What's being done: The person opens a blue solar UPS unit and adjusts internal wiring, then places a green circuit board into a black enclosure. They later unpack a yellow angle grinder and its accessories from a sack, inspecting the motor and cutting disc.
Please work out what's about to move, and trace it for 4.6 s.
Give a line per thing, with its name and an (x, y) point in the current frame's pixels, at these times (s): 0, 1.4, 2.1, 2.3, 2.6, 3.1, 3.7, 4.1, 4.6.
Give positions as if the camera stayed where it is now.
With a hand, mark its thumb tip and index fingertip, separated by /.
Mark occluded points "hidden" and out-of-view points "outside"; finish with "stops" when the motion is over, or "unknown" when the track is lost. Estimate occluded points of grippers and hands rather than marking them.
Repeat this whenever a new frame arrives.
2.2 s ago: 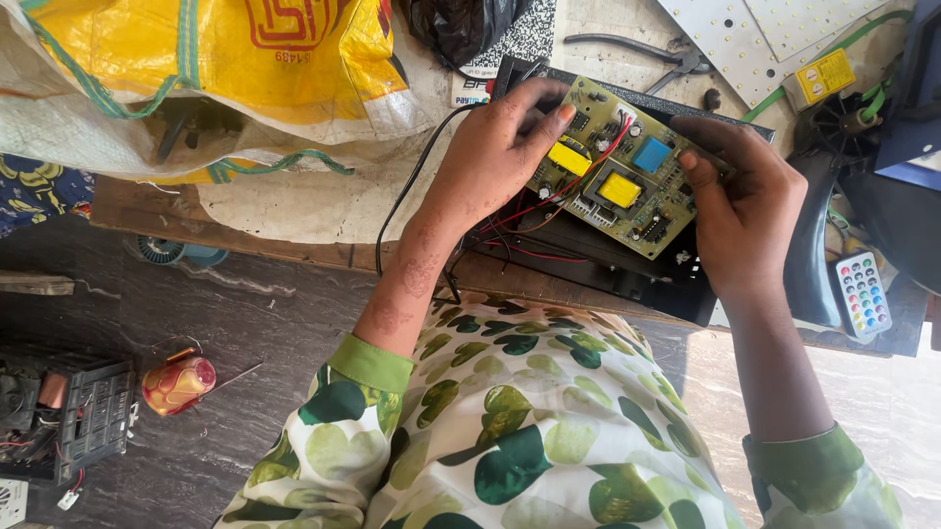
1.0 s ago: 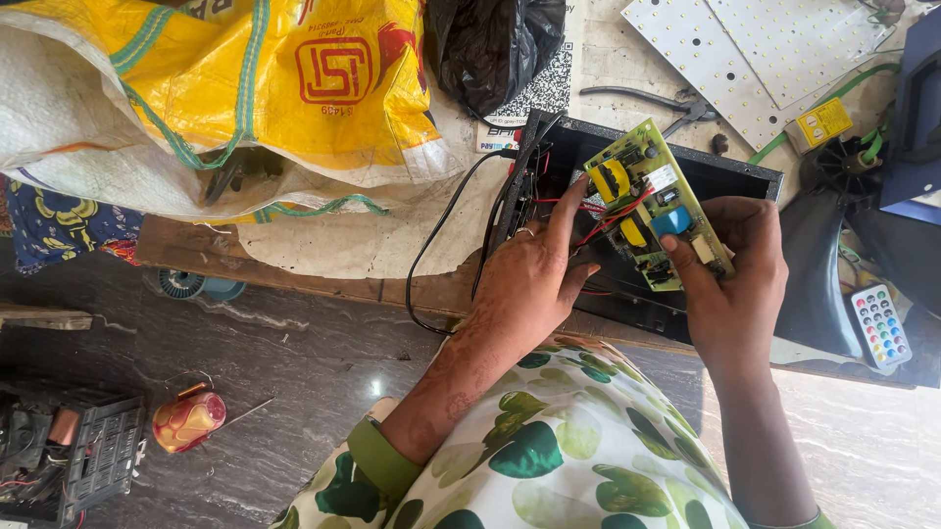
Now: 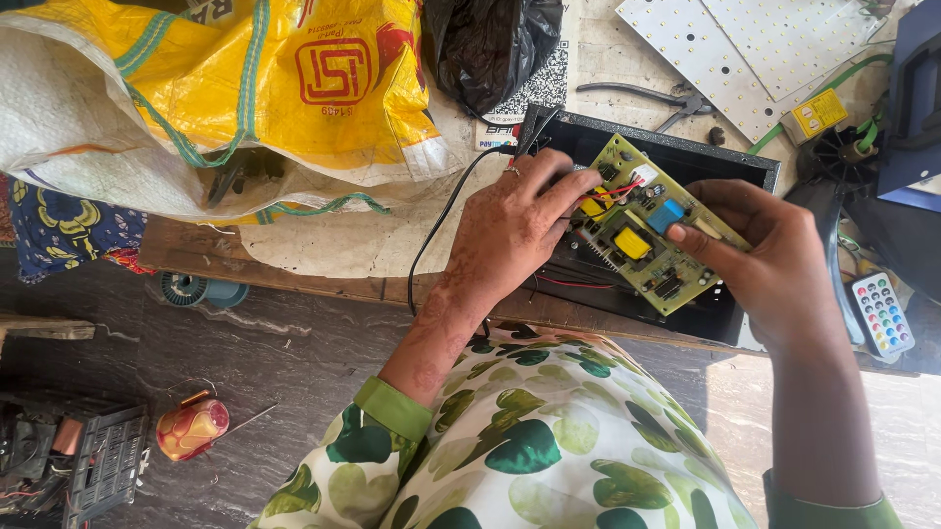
green circuit board: (654, 225) (640, 192) (626, 196) (627, 201) (623, 200) (620, 207) stops
left hand: (567, 217)/(595, 172) (567, 182)/(597, 130) (562, 180)/(594, 146) (561, 179)/(594, 147) (558, 182)/(593, 152) (557, 186)/(594, 161) (547, 184)/(585, 159) stops
right hand: (670, 233)/(683, 197) (659, 235)/(665, 195) (635, 244)/(637, 219) (643, 261)/(638, 225) (628, 254)/(648, 226) (642, 263)/(661, 228) (654, 257)/(658, 234) (648, 254)/(668, 248) (638, 255)/(655, 240)

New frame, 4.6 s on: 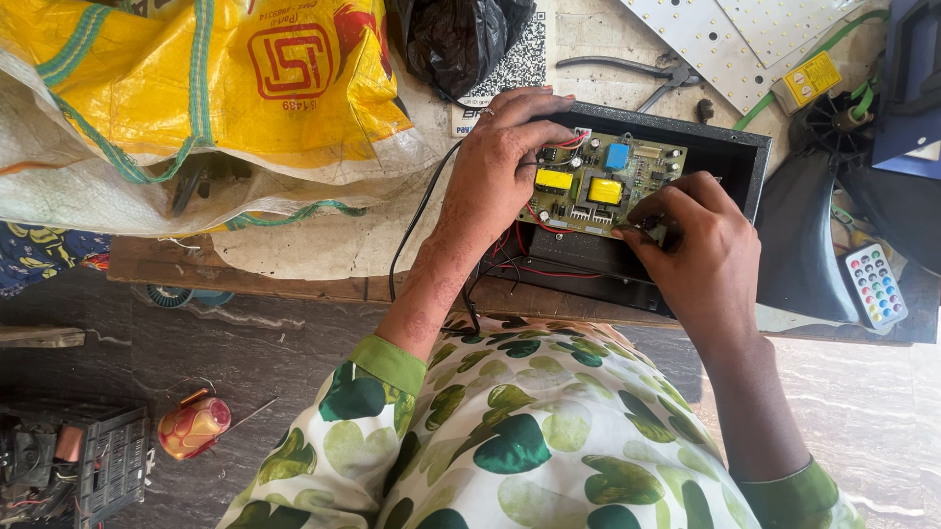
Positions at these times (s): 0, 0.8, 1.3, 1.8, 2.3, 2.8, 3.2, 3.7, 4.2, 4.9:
green circuit board: (601, 185) (599, 181) (598, 178) (595, 176) (596, 176) (598, 172) (606, 181) (611, 148) (624, 172) (625, 191)
left hand: (529, 159)/(569, 138) (524, 146)/(559, 130) (528, 141)/(563, 129) (508, 169)/(518, 135) (499, 199)/(493, 155) (496, 201)/(504, 149) (495, 227)/(534, 187) (493, 227)/(536, 208) (499, 214)/(531, 225) (489, 194)/(473, 138)
right hand: (627, 233)/(644, 216) (557, 250)/(571, 238) (562, 243)/(564, 223) (659, 190)/(688, 151) (635, 197)/(688, 158) (658, 170)/(702, 103) (632, 180)/(678, 121) (659, 149)/(686, 93) (694, 179)/(683, 152) (690, 211)/(674, 173)

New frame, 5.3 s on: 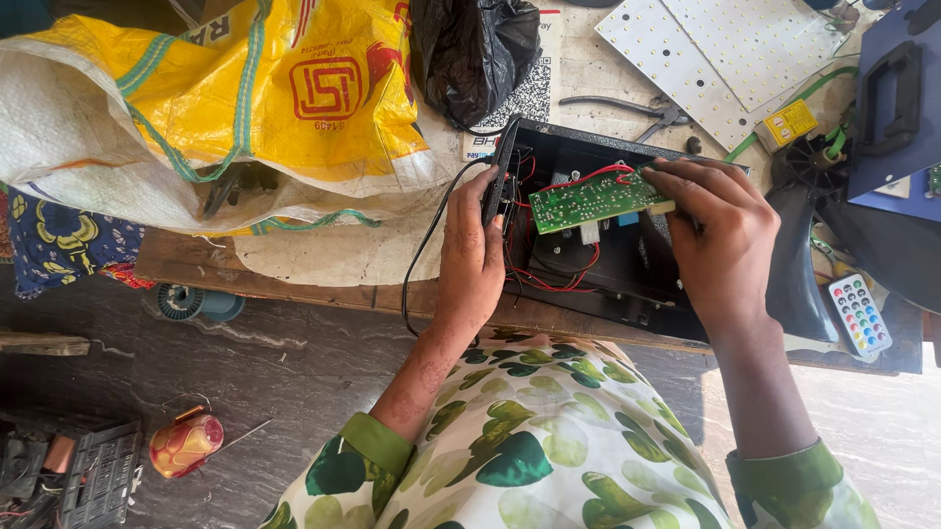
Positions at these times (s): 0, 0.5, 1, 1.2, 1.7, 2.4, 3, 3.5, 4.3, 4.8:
green circuit board: (603, 201) (606, 223) (599, 231) (599, 233) (600, 237) (601, 245) (600, 246) (596, 241) (598, 224) (603, 219)
left hand: (499, 217)/(492, 170) (497, 222)/(508, 176) (537, 231)/(520, 181) (562, 272)/(525, 183) (561, 277)/(533, 189) (561, 286)/(533, 198) (560, 288)/(535, 197) (559, 279)/(534, 190) (562, 261)/(530, 168) (566, 259)/(533, 165)
right hand: (678, 211)/(649, 169) (637, 269)/(641, 209) (621, 283)/(634, 228) (613, 285)/(630, 231) (615, 292)/(627, 242) (613, 303)/(634, 254) (595, 310)/(636, 248) (594, 301)/(635, 232) (639, 268)/(654, 227) (637, 269)/(647, 222)

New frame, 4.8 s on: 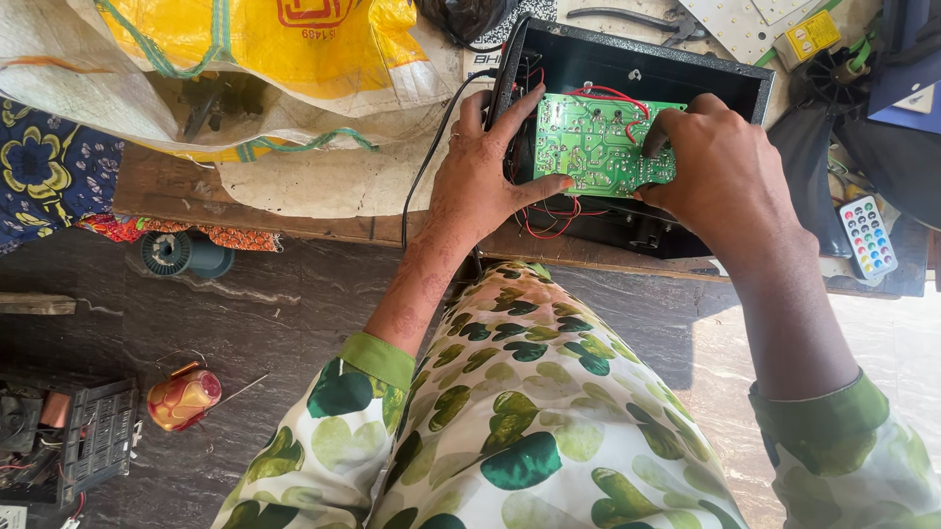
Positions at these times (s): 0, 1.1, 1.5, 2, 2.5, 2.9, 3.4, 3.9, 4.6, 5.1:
green circuit board: (610, 147) (605, 147) (610, 151) (602, 161) (602, 162) (602, 161) (597, 164) stops
black metal enclosure: (629, 141) (629, 139) (627, 140) (617, 153) (613, 155) (611, 152) stops
left hand: (570, 191)/(538, 87) (570, 185)/(542, 82) (563, 185)/(532, 80) (548, 197)/(494, 84) (547, 227)/(492, 83) (544, 228)/(531, 102) (540, 221)/(538, 122) stops
right hand: (643, 199)/(655, 150) (644, 198)/(641, 138) (709, 197)/(769, 131) (697, 207)/(722, 177) (695, 208)/(723, 179) (692, 211)/(720, 180) stops

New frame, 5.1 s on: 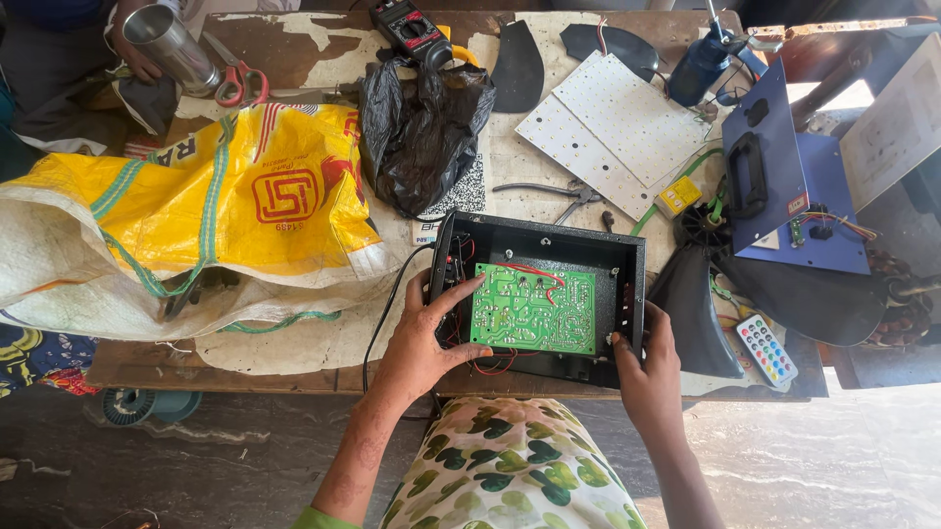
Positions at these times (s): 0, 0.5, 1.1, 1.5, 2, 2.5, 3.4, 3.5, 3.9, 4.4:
green circuit board: (534, 309) (535, 308) (534, 307) (534, 307) (532, 308) (533, 307) (539, 314) (537, 315) (533, 316) (559, 291)
left hand: (490, 355)/(479, 276) (491, 352)/(480, 276) (492, 353)/(481, 276) (490, 353)/(479, 276) (494, 361)/(511, 259) (511, 365)/(519, 253) (490, 339)/(520, 320) (489, 342)/(516, 324) (500, 351)/(509, 336) (528, 331)/(519, 262)
right hand: (622, 337)/(641, 304) (623, 335)/(642, 306) (624, 334)/(644, 305) (622, 335)/(642, 303) (545, 346)/(575, 266) (536, 349)/(556, 256) (557, 368)/(555, 319) (551, 369)/(545, 323) (565, 373)/(547, 320) (586, 301)/(582, 270)

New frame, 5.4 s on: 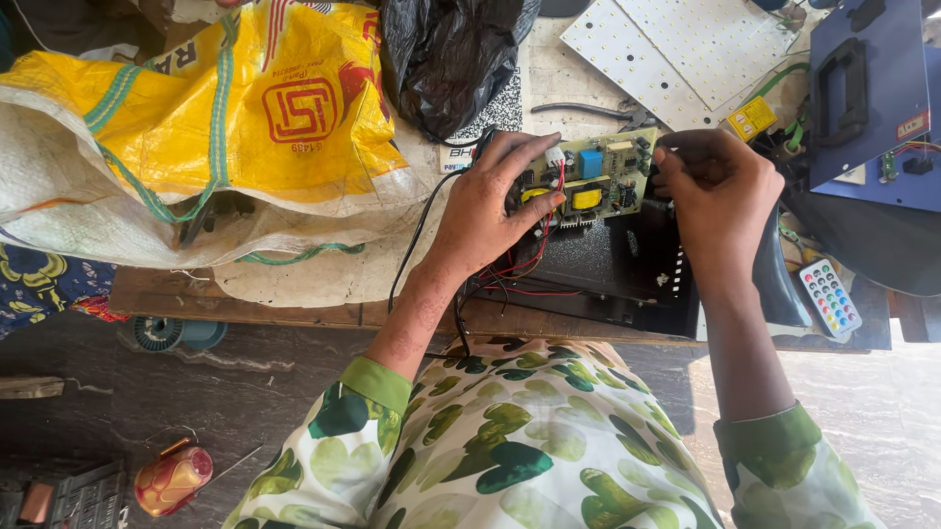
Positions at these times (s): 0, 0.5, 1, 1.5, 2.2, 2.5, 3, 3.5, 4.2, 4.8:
green circuit board: (588, 179) (589, 182) (582, 179) (586, 181) (599, 204) (605, 207) (602, 202) (594, 211) (578, 202) (582, 200)
left hand: (560, 200)/(555, 137) (534, 188)/(558, 139) (537, 189)/(553, 130) (542, 189)/(551, 138) (551, 208)/(564, 162) (548, 213)/(569, 183) (545, 210)/(564, 178) (556, 213)/(564, 167) (549, 223)/(552, 183) (547, 221)/(552, 179)
right hand: (659, 151)/(667, 145) (648, 157)/(656, 153) (566, 195)/(584, 184) (566, 206)/(559, 214) (573, 212)/(564, 229) (574, 213)/(565, 230) (571, 214)/(561, 226) (577, 223)/(583, 194) (558, 219)/(551, 190) (554, 216)/(552, 194)

